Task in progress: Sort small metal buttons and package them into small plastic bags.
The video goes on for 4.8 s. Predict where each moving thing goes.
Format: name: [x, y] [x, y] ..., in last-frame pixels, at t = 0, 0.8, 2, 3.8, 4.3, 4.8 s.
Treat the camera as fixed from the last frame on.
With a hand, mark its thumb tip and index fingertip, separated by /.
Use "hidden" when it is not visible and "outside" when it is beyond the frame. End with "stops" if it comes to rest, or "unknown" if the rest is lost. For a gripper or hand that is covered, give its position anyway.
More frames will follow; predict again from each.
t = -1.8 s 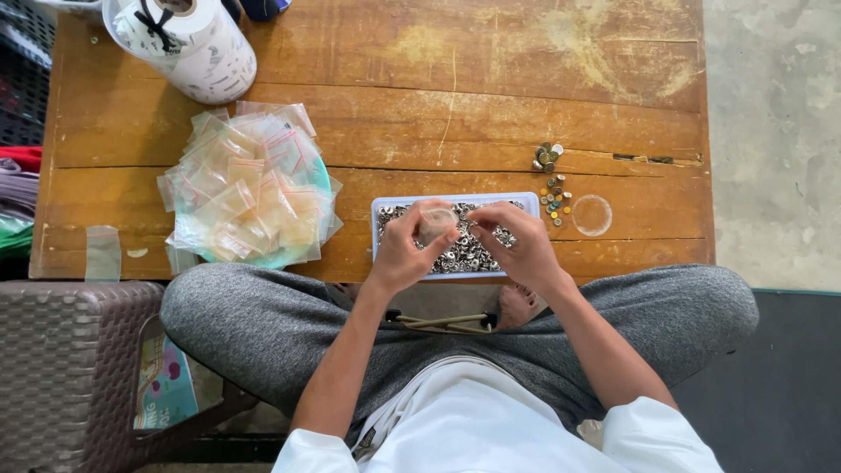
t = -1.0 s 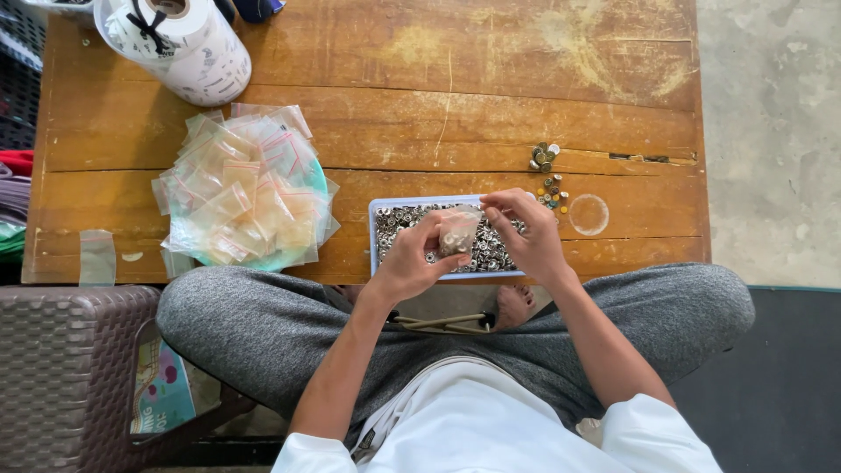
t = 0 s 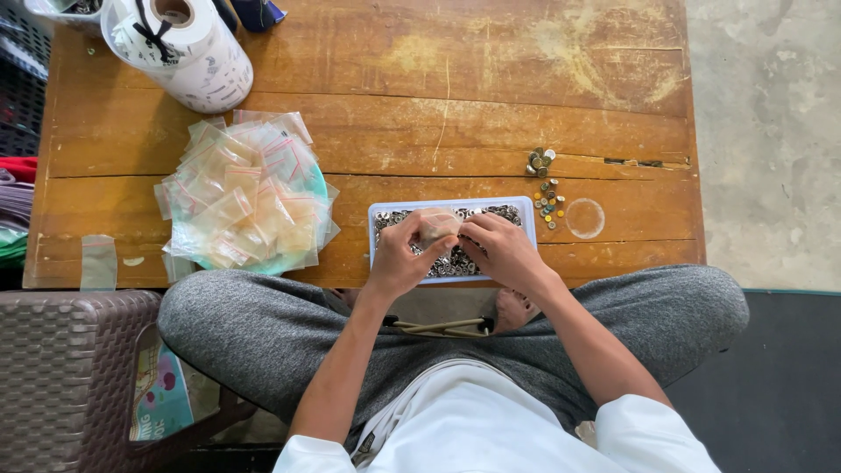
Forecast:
small clear plastic bag: [439, 227] [438, 231] [449, 233] [457, 224] [460, 224] [463, 214]
left hand: [453, 242]/[435, 235] [463, 240]/[442, 222] [466, 238]/[461, 223] unknown
right hand: [463, 241]/[459, 236] [478, 219]/[467, 219] [466, 231]/[456, 218] [467, 228]/[459, 226] [469, 229]/[462, 226] [470, 236]/[456, 209]

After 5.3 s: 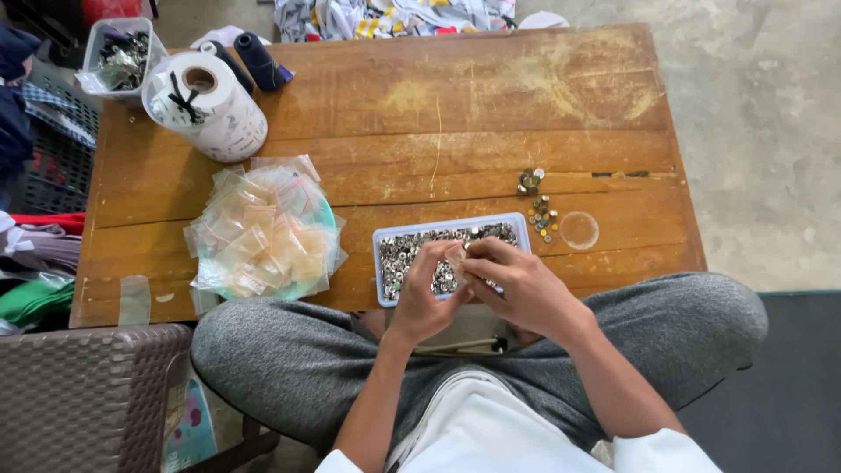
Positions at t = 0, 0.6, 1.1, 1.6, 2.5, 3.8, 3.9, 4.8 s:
small clear plastic bag: [455, 260] [428, 262] [446, 275] [434, 270] [439, 269] [440, 260] stops
left hand: [478, 288]/[463, 243] [450, 262]/[442, 244] [469, 276]/[461, 263] [443, 280]/[440, 261] [461, 274]/[444, 260] [459, 270]/[444, 239] [454, 262]/[439, 240] [455, 261]/[446, 245]
right hand: [472, 277]/[457, 270] [471, 267]/[466, 249] [464, 281]/[456, 271] [465, 272]/[456, 267] [470, 265]/[454, 253] [471, 262]/[457, 247] [469, 257]/[460, 239] [466, 267]/[464, 262]

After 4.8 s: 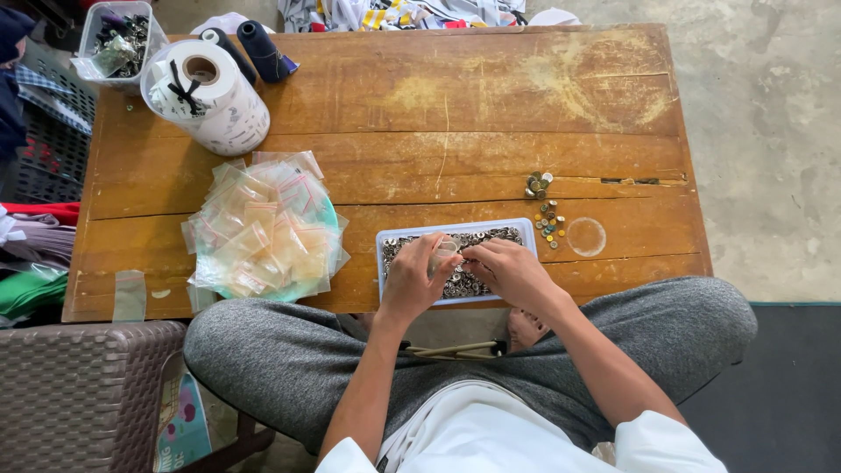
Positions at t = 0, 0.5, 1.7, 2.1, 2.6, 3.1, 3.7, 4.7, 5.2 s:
small clear plastic bag: [444, 255] [445, 257] [455, 264] [433, 256] [431, 251] [428, 250] [431, 249] [445, 254] [440, 258]
left hand: [459, 260]/[449, 243] [460, 261]/[451, 243] [469, 270]/[462, 250] [454, 257]/[441, 249] [458, 271]/[437, 228] [442, 251]/[438, 234] [454, 258]/[442, 239] [464, 264]/[450, 238] [465, 265]/[446, 242]
right hand: [469, 266]/[467, 261] [473, 258]/[465, 253] [473, 257]/[463, 247] [463, 274]/[459, 250] [465, 261]/[460, 254] [460, 258]/[466, 253] [459, 259]/[473, 258] [466, 249]/[480, 258] [476, 250]/[466, 246]

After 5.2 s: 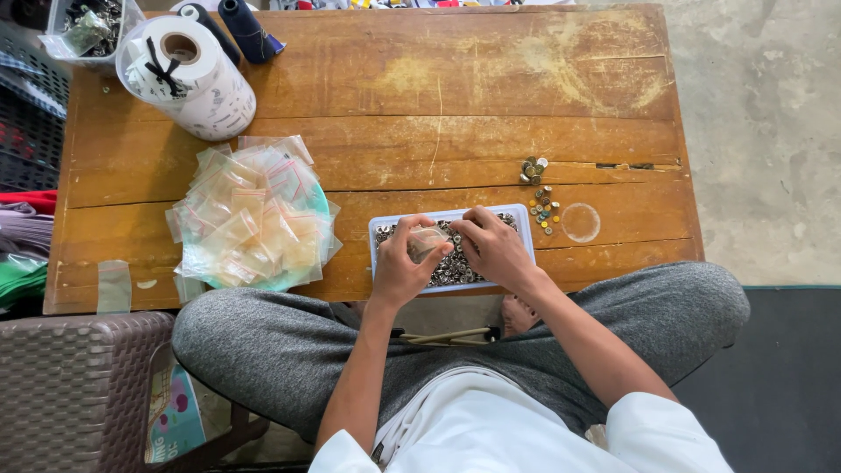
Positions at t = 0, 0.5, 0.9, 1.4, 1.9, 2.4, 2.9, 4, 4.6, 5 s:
small clear plastic bag: [427, 240] [433, 244] [442, 253] [429, 247] [416, 242] [417, 244] [417, 245] [436, 254] [433, 253] [430, 249]
left hand: [452, 248]/[433, 224] [452, 248]/[440, 239] [463, 259]/[448, 242] [450, 247]/[442, 241] [435, 236]/[427, 232] [437, 238]/[430, 234] [436, 240]/[430, 237] [452, 253]/[444, 247] stops
right hand: [464, 234]/[454, 229] [459, 228]/[458, 223] [453, 245]/[454, 239] [452, 263]/[449, 222] [445, 281]/[432, 228] [458, 274]/[447, 243] [476, 239]/[464, 234] [461, 244]/[446, 225] [463, 241]/[457, 221] [451, 256]/[457, 251]

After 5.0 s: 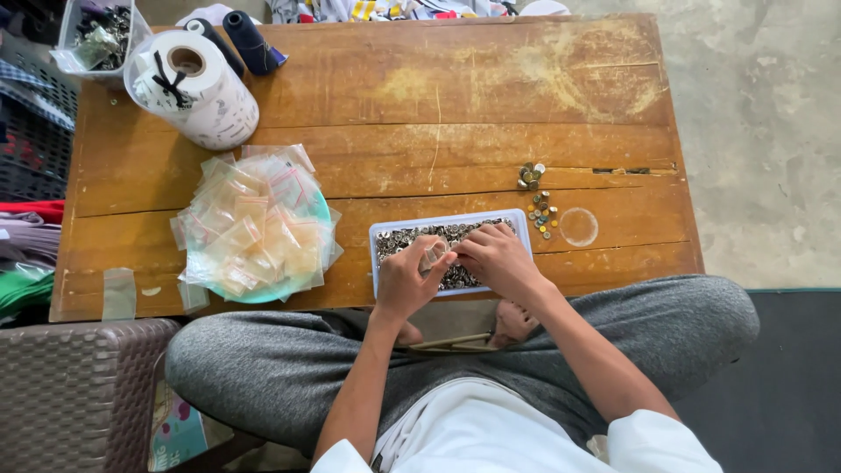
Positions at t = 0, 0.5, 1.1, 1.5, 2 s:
right hand: [455, 260]/[460, 255] [469, 246]/[467, 242] [467, 252]/[476, 261] [480, 242]/[471, 245] [455, 255]/[440, 245]

